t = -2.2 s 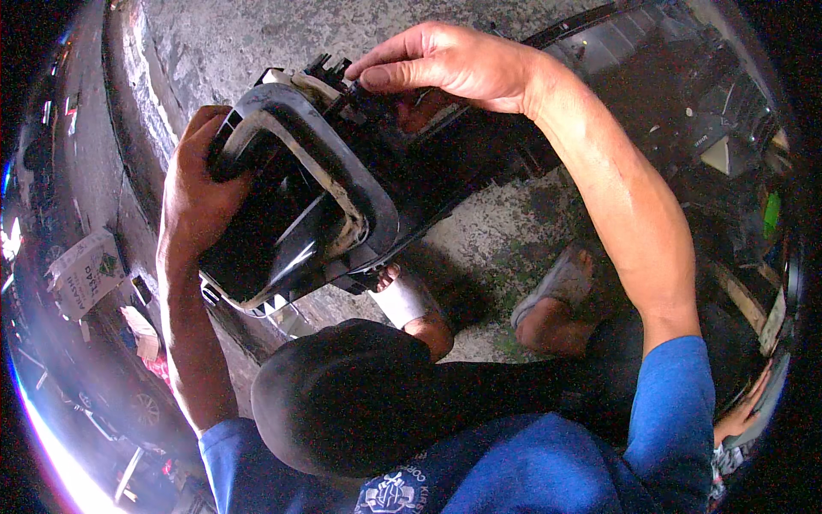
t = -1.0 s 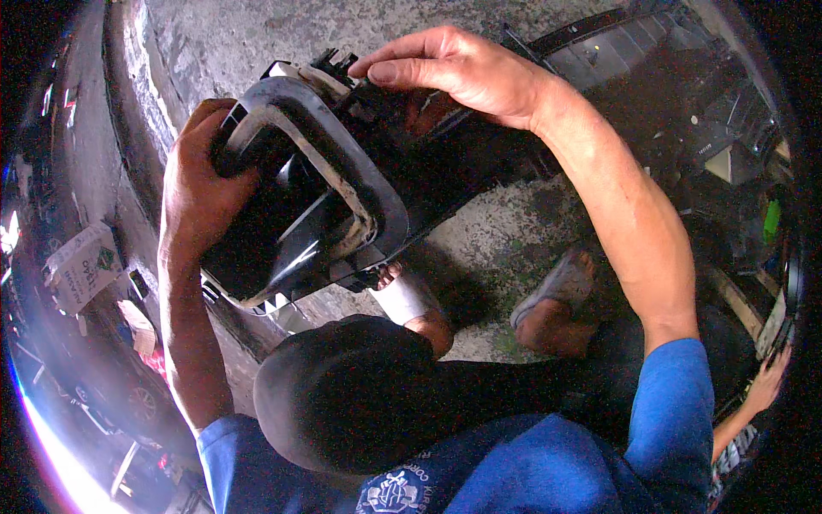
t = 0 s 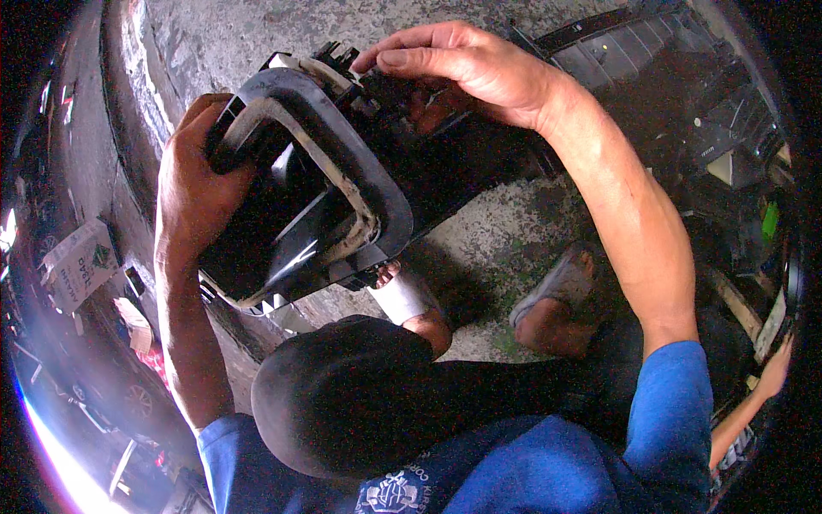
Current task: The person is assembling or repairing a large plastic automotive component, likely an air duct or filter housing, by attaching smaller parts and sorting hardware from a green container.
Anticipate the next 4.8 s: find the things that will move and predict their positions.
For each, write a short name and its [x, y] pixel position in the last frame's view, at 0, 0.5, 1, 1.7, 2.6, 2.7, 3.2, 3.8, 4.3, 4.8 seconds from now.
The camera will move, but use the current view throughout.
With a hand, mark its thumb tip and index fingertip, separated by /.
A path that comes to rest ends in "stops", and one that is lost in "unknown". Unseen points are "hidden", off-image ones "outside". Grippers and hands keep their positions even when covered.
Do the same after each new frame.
large black plastic air duct housing: [383, 164] [381, 163] [382, 166] [395, 171] [402, 157] [407, 157] [410, 159] [399, 169] [397, 166] [393, 165]
left hand: [248, 152]/[248, 110] [257, 150]/[247, 108] [253, 147]/[246, 106] [278, 229]/[237, 175] [435, 214]/[383, 152] [437, 210]/[387, 148] [430, 210]/[392, 153] [442, 207]/[397, 145] [433, 192]/[397, 134] [431, 200]/[392, 148]
right hand: [384, 57]/[358, 70] [386, 74]/[357, 71] [385, 76]/[359, 75] [384, 68]/[358, 72] [372, 77]/[356, 79] [374, 80]/[361, 91] [391, 71]/[375, 95] [379, 85]/[357, 78] [381, 89]/[361, 85] [387, 69]/[359, 71]

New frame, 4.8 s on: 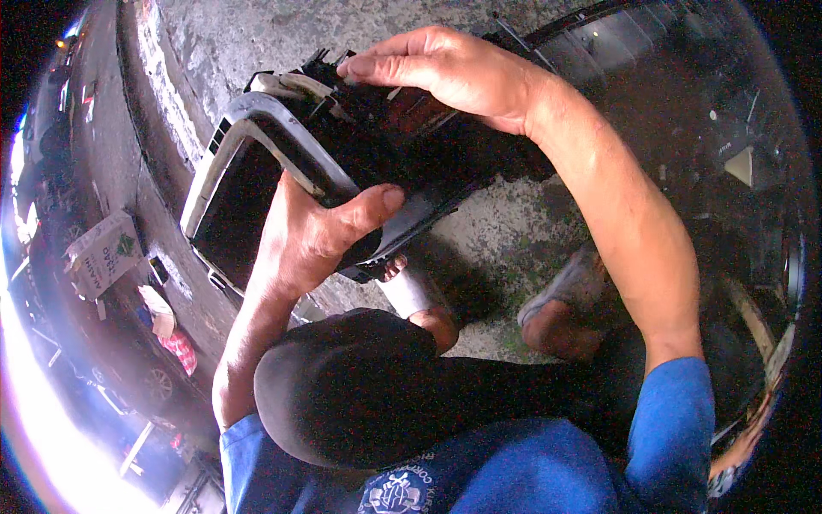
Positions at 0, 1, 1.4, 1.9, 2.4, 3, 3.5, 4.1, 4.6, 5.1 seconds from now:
large black plastic air duct housing: [372, 164] [432, 149] [435, 149] [431, 150] [409, 142] [365, 52] [345, 94] [390, 151] [378, 143] [368, 145]
left hand: [401, 197]/[376, 147] [327, 170]/[302, 143] [341, 166]/[326, 132] [387, 190]/[375, 145] [378, 179]/[354, 122] [217, 91]/[223, 55] [222, 52]/[221, 16] [313, 13]/[339, 1] outside outside
right hand: [360, 73]/[341, 75] [326, 109]/[331, 88] [305, 104]/[324, 94] [331, 105]/[340, 97] [525, 95]/outside [399, 28]/[439, 15] [391, 139]/[425, 106] [371, 6]/[379, 67] [392, 1]/[356, 31] outside/[366, 13]

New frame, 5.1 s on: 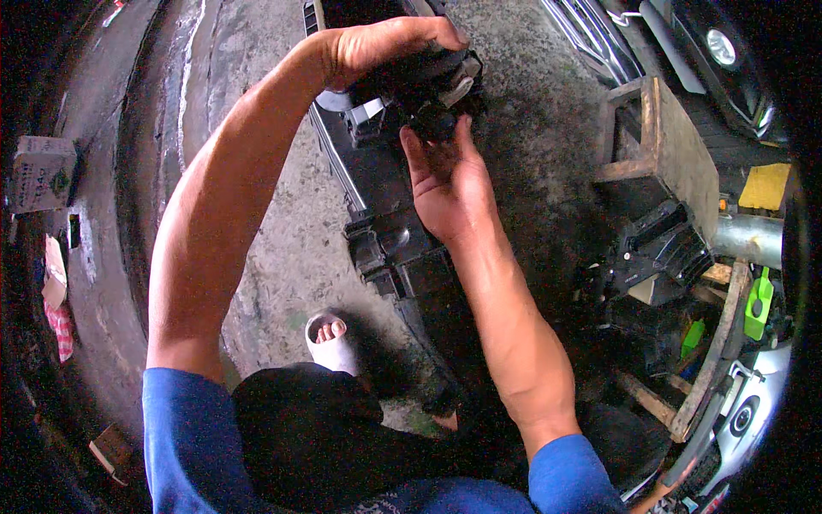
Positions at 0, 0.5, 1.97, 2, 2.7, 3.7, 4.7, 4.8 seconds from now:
large black plastic air duct housing: [392, 218] [396, 231] [398, 228] [398, 229] [404, 228] [404, 220] [397, 200] [395, 193]
left hand: [461, 40]/[465, 78] [393, 114]/[379, 44] [393, 128]/[370, 56] [393, 127]/[369, 56] [403, 124]/[369, 62] [387, 111]/[351, 46] [407, 102]/[371, 34] [416, 53]/[371, 33]
right hand: [468, 117]/[434, 116] [468, 132]/[432, 140] [428, 135]/[454, 108] [429, 136]/[454, 108] [429, 137]/[452, 106] [420, 120]/[438, 103] [456, 115]/[408, 131] [444, 112]/[395, 132]

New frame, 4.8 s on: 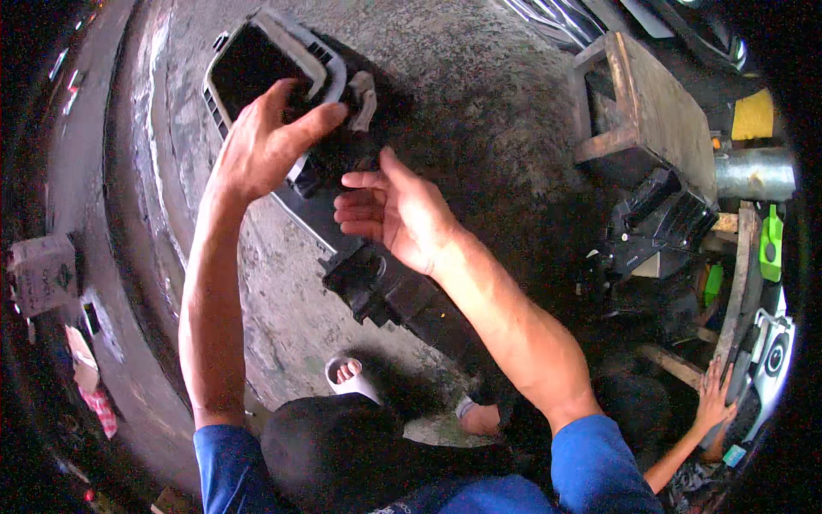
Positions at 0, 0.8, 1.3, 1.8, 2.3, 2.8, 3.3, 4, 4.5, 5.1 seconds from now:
large black plastic air duct housing: [360, 251] [317, 196] [328, 232] [378, 268] [354, 183] [350, 213] [380, 200] [391, 202] [412, 194] [429, 172]
left hand: [335, 107]/[294, 88] [337, 174]/[308, 149] [352, 191]/[305, 131] [335, 166]/[309, 131] [249, 140]/[243, 114] [208, 174]/[198, 111] [235, 171]/[241, 128] [239, 180]/[254, 130] [240, 158]/[239, 110] [216, 164]/[222, 123]
right hand: [390, 149]/[347, 184] [380, 185]/[341, 202] [385, 170]/[347, 196] [446, 354]/[450, 287] [446, 202]/[408, 147] [370, 94]/[370, 93] [358, 121]/[357, 132] [479, 287]/[473, 243] [466, 323]/[468, 283] [697, 280]/[710, 262]

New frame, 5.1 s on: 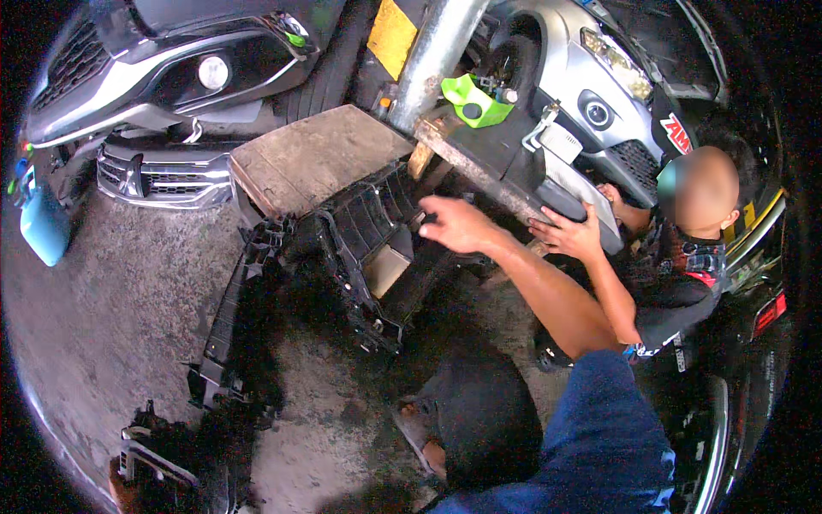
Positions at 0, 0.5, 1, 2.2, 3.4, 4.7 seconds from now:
large black plastic air duct housing: [212, 398] [210, 418] stops
green plastic container: [474, 102] [472, 98] [472, 101] [470, 369] [410, 409] [420, 405]
bunch of metal wrenches and hand tools: hidden hidden hidden [504, 349] [504, 349] [474, 378]
left hand: [140, 483]/[119, 457] [107, 486]/[81, 466] [327, 468]/[310, 428] [412, 376]/[432, 337] [341, 442]/[333, 419] [388, 420]/[383, 404]
right hand: [423, 231]/[423, 202] [450, 119]/[457, 96] [468, 117]/[469, 110] [497, 422]/[490, 413] [442, 408]/[431, 374] [494, 394]/[489, 372]

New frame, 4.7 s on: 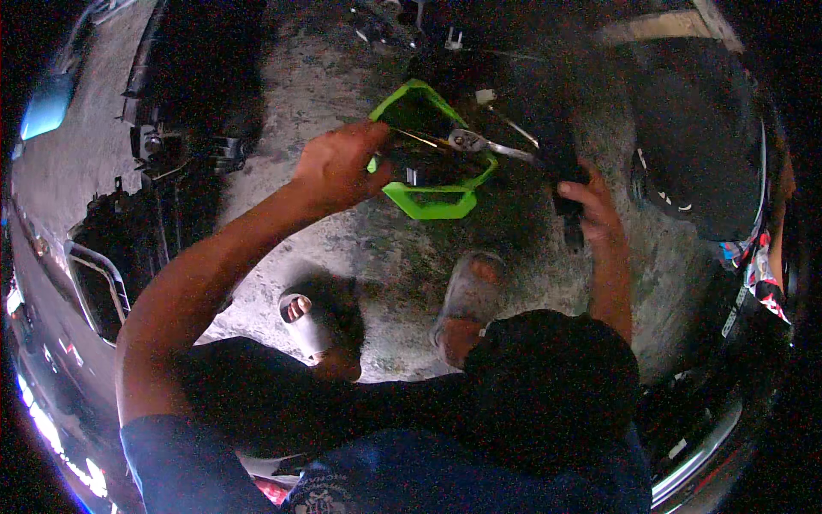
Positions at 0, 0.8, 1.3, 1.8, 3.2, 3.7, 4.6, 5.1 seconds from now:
green plastic container: [430, 152] [434, 193] stops
bunch of metal wrenches and hand tools: [539, 148] [501, 111] stops
small black plastic part: [424, 170] [443, 177] [402, 69] [336, 117] [399, 167] [421, 146] hidden hidden
small metal screw: hidden hidden hidden hidden hidden hidden [285, 107] [310, 117]
left hand: [384, 170]/[383, 143] [416, 199]/[438, 155] [390, 74]/[391, 56] [330, 100]/[336, 101] [412, 183]/[400, 164] [440, 164]/[416, 142] [271, 115]/[281, 102] [115, 239]/[74, 264]
right hand: [559, 190]/[563, 156] [548, 168]/[533, 169] [465, 171]/[456, 158] [413, 134]/[411, 126] [458, 143]/[457, 143] [501, 164]/[509, 140] [289, 110]/[287, 130] [312, 116]/[321, 127]

